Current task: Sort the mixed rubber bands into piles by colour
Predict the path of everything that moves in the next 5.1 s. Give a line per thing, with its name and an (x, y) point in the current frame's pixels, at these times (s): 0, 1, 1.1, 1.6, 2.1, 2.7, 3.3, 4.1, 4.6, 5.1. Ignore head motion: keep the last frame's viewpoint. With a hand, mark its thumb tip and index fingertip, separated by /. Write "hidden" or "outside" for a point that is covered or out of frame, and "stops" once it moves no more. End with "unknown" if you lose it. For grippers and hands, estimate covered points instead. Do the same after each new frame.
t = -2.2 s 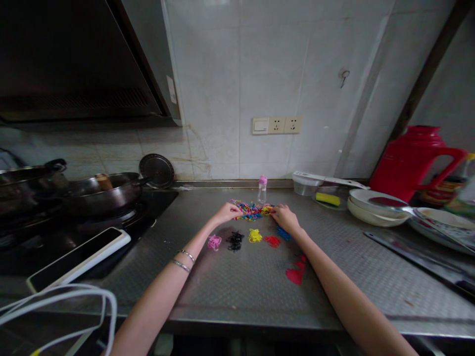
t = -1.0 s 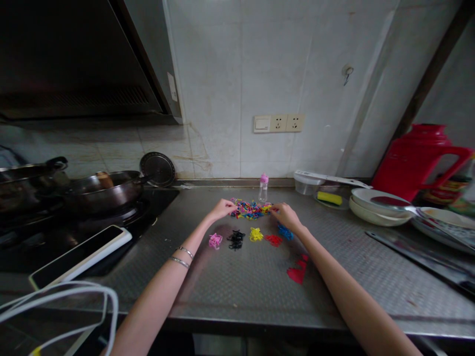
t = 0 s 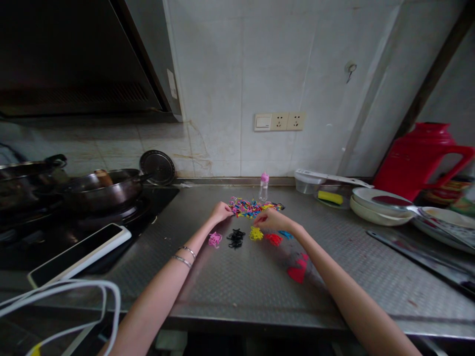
black rubber band: (232, 215) (236, 228) (235, 230) hidden hidden hidden hidden hidden hidden hidden
blue rubber band: hidden (282, 209) (281, 211) (278, 220) (280, 222) hidden hidden hidden hidden hidden
red rubber band: hidden hidden hidden hidden hidden (237, 216) (235, 214) (272, 236) hidden hidden
left hand: (233, 213)/(232, 215) (235, 229)/(236, 228) (235, 232)/(235, 231) (238, 222)/(236, 223) (235, 211)/(233, 213) (240, 216)/(238, 216) (234, 214)/(236, 216) (270, 235)/(271, 236) (248, 210)/(249, 213) (236, 205)/(236, 208)
right hand: (259, 225)/(254, 228) (284, 211)/(280, 210) (285, 213)/(281, 211) (285, 220)/(278, 218) (285, 221)/(279, 221) (280, 217)/(276, 217) (280, 214)/(276, 214) (282, 214)/(277, 215) (284, 212)/(282, 210) (279, 213)/(280, 214)

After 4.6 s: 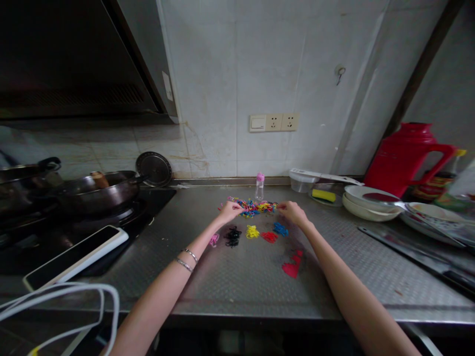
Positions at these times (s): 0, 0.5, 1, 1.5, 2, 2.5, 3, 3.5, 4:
blue rubber band: hidden (274, 211) (275, 211) (278, 220) hidden hidden hidden hidden hidden
blue rubber band: hidden hidden hidden hidden hidden (226, 209) (231, 207) (264, 221) (282, 225)
left hand: (244, 209)/(245, 212) (233, 205)/(233, 208) (231, 204)/(232, 207) (228, 208)/(229, 208) (230, 214)/(230, 214) (225, 210)/(226, 210) (230, 208)/(231, 208) (263, 221)/(265, 222) (281, 223)/(282, 223)
right hand: (279, 210)/(278, 209) (275, 212)/(275, 213) (277, 211)/(276, 212) (281, 219)/(279, 221) (276, 215)/(272, 217) (275, 215)/(272, 217) (277, 212)/(274, 215) (277, 210)/(274, 211) (279, 209)/(276, 210)

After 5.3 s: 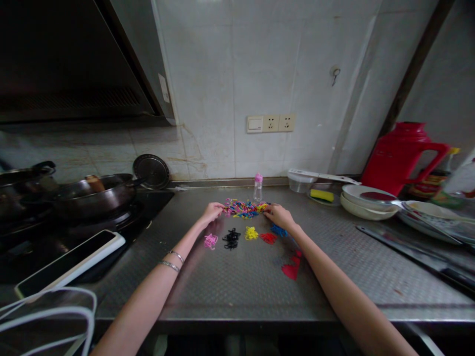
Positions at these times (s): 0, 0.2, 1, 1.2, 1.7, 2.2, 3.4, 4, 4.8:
red rubber band: hidden hidden hidden hidden hidden hidden (271, 227) (276, 227) (264, 236)
right hand: (266, 213)/(265, 213) (264, 212)/(265, 213) (266, 211)/(265, 209) (268, 210)/(266, 208) (276, 218)/(271, 214) (273, 213)/(271, 210) (277, 229)/(271, 227) (282, 228)/(275, 229) (269, 238)/(263, 238)

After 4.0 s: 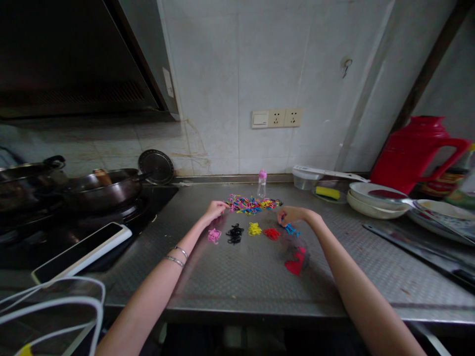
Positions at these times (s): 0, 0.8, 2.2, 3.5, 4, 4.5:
red rubber band: (280, 223) (268, 231) hidden hidden hidden hidden
blue rubber band: hidden hidden hidden (271, 206) (286, 218) hidden
left hand: (224, 209)/(230, 208) (225, 209)/(230, 208) (244, 212)/(245, 213) (241, 207)/(242, 210) (226, 204)/(227, 204) (232, 212)/(232, 211)
right hand: (285, 225)/(279, 226) (272, 234)/(266, 233) (275, 209)/(272, 209) (273, 207)/(273, 207) (288, 218)/(285, 220) (282, 208)/(279, 208)

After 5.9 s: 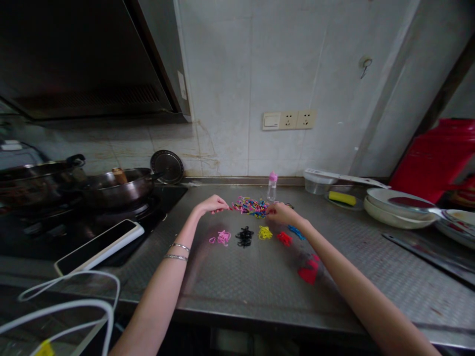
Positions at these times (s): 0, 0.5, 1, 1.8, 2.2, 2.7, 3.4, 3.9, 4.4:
pink rubber band: hidden hidden hidden (262, 210) (231, 230) hidden hidden hidden hidden
right hand: (270, 216)/(267, 216) (266, 214)/(265, 216) (266, 209)/(267, 213) (261, 211)/(261, 214) (236, 229)/(235, 229) (257, 212)/(254, 212) (272, 203)/(274, 206) (278, 201)/(279, 206) (278, 203)/(279, 208)

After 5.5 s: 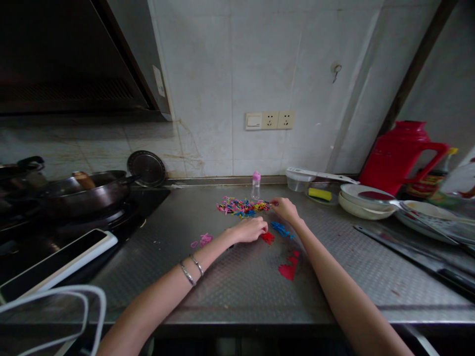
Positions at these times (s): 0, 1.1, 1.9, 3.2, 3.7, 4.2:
red rubber band: (270, 203) (269, 202) (262, 224) hidden hidden hidden
red rubber band: hidden hidden hidden (239, 206) (268, 231) hidden
left hand: (264, 232)/(266, 234) (221, 199)/(224, 201) (220, 204)/(222, 204) (239, 206)/(240, 211) (268, 229)/(263, 238) (236, 202)/(236, 211)
right hand: (273, 206)/(270, 204) (273, 204)/(269, 201) (268, 225)/(262, 225) (267, 208)/(263, 209) (268, 207)/(265, 207) (269, 209)/(267, 207)

